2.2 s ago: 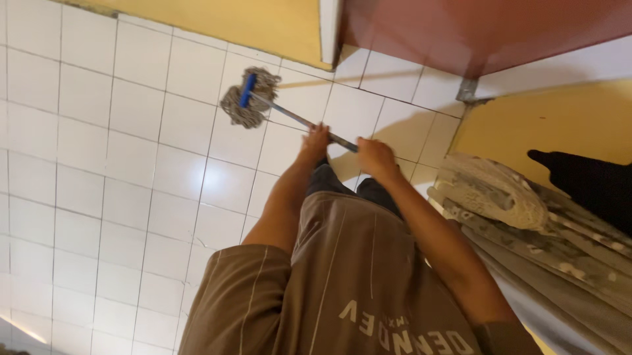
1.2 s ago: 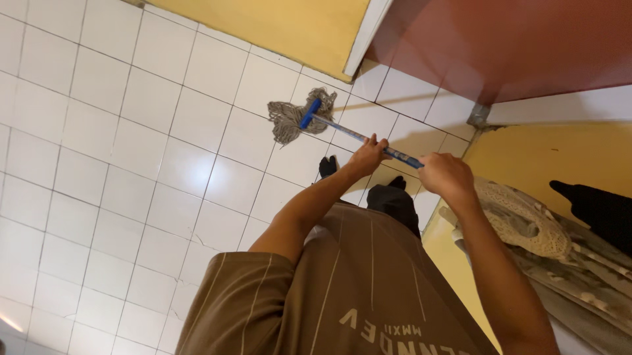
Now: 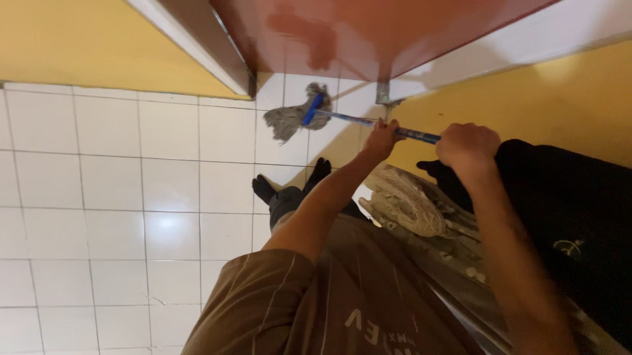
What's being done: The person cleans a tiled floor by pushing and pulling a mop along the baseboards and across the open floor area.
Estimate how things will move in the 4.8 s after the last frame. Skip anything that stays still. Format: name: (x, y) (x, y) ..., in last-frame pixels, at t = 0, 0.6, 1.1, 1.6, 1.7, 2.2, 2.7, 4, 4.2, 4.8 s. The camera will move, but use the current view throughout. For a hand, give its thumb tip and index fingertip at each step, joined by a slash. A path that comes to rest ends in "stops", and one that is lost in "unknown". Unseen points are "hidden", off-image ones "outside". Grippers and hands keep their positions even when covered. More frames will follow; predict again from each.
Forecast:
string mop with blue head and long handle: (354, 118) (367, 96) (341, 98) (324, 112) (331, 117) (356, 133) (322, 155) (350, 217) (359, 248) (353, 218)
left hand: (406, 136)/(399, 121) (414, 103)/(406, 94) (387, 108)/(381, 99) (367, 138)/(364, 126) (373, 145)/(374, 131) (391, 169)/(396, 157) (341, 214)/(351, 200) (362, 260)/(369, 245) (372, 297)/(376, 282) (356, 272)/(365, 256)
right hand: (447, 141)/(451, 143) (454, 91)/(468, 90) (427, 104)/(431, 103) (406, 150)/(401, 144) (415, 161)/(410, 155) (425, 193)/(426, 187) (357, 252)/(360, 244) (379, 308)/(381, 293) (394, 352)/(395, 334) (370, 306)/(374, 291)

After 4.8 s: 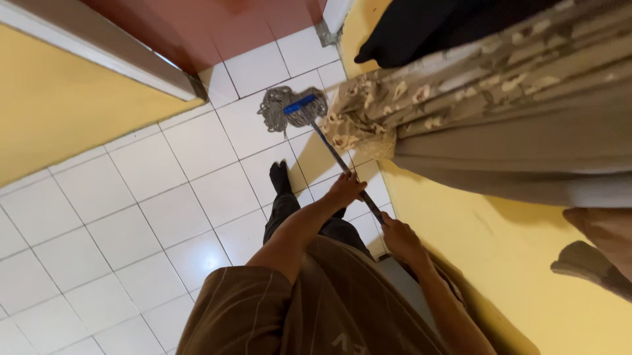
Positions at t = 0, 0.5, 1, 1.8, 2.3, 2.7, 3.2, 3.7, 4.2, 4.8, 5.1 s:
string mop with blue head and long handle: (333, 151) (307, 118) (344, 179) (333, 162) (338, 177) (354, 213) (333, 156) (335, 158) (338, 164) (336, 183) (322, 143)
left hand: (364, 203)/(366, 184) (331, 170)/(331, 150) (380, 235)/(376, 218) (345, 202)/(348, 184) (357, 220)/(360, 212) (375, 259)/(378, 257) (338, 182)/(343, 170) (348, 195)/(347, 182) (352, 198)/(350, 185) (345, 218)/(343, 206) (333, 181)/(333, 168)
right hand: (383, 222)/(382, 207) (343, 194)/(346, 180) (404, 265)/(401, 255) (358, 232)/(353, 226) (377, 265)/(375, 261) (401, 327)/(404, 300) (356, 227)/(354, 214) (367, 235)/(363, 223) (375, 232)/(370, 224) (366, 259)/(363, 251) (349, 218)/(346, 212)

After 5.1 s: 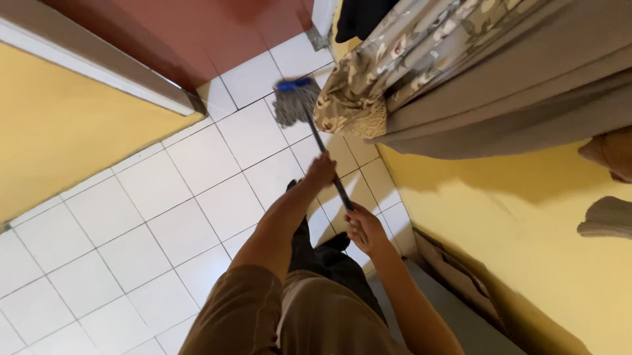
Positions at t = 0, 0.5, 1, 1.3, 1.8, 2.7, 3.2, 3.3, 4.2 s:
string mop with blue head and long handle: (317, 138) (345, 173) (439, 264) (450, 268) (394, 186) (396, 302) (412, 343) (409, 338) (316, 184)
left hand: (334, 178)/(333, 165) (365, 211)/(366, 198) (451, 303)/(456, 290) (455, 305)/(458, 292) (389, 212)/(396, 207) (394, 335)/(394, 321) outside/(406, 353) outside/(405, 349) (310, 230)/(320, 214)
right hand: (351, 211)/(347, 206) (392, 254)/(393, 252) outside outside (423, 264)/(419, 261) outside outside outside (317, 264)/(321, 261)

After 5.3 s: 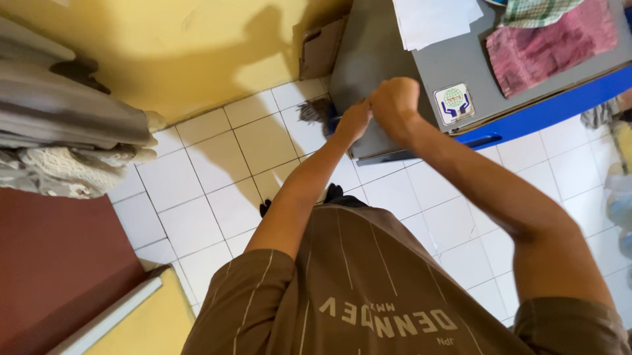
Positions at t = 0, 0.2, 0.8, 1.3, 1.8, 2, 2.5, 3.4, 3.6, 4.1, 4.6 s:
string mop with blue head and long handle: (339, 116) (334, 115) (243, 175) (202, 215) (290, 179) (315, 168) (269, 184) (189, 221) (217, 216) (304, 189) (321, 181)
left hand: (374, 110)/(371, 101) (370, 111)/(368, 102) (291, 172)/(286, 164) (254, 213)/(243, 204) (334, 173)/(337, 161) (356, 163)/(355, 149) (314, 182)/(308, 174) (241, 213)/(233, 209) (268, 208)/(261, 203) (348, 186)/(341, 175) (293, 199)/(290, 186)
right hand: (387, 111)/(389, 110) (375, 105)/(378, 103) (302, 173)/(306, 169) (266, 215)/(267, 211) (365, 171)/(373, 175) (386, 164)/(390, 166) (328, 189)/(329, 187) (250, 220)/(252, 214) (280, 216)/(281, 209) (377, 199)/(380, 200) (346, 189)/(347, 188)

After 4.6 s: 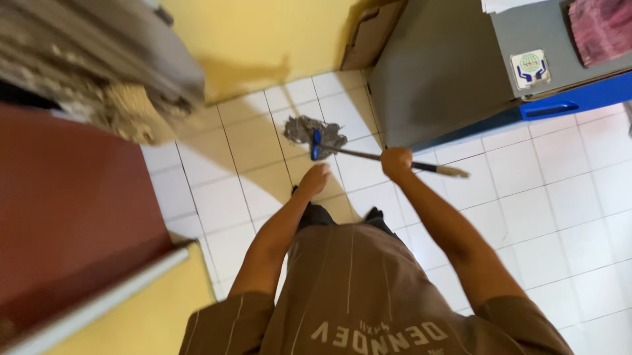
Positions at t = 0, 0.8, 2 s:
string mop with blue head and long handle: (363, 155) (371, 175) (477, 312)
left hand: (336, 168)/(334, 157) (336, 178)/(339, 172) (488, 279)/(487, 283)
right hand: (389, 164)/(390, 164) (384, 192)/(385, 193) (472, 332)/(475, 338)

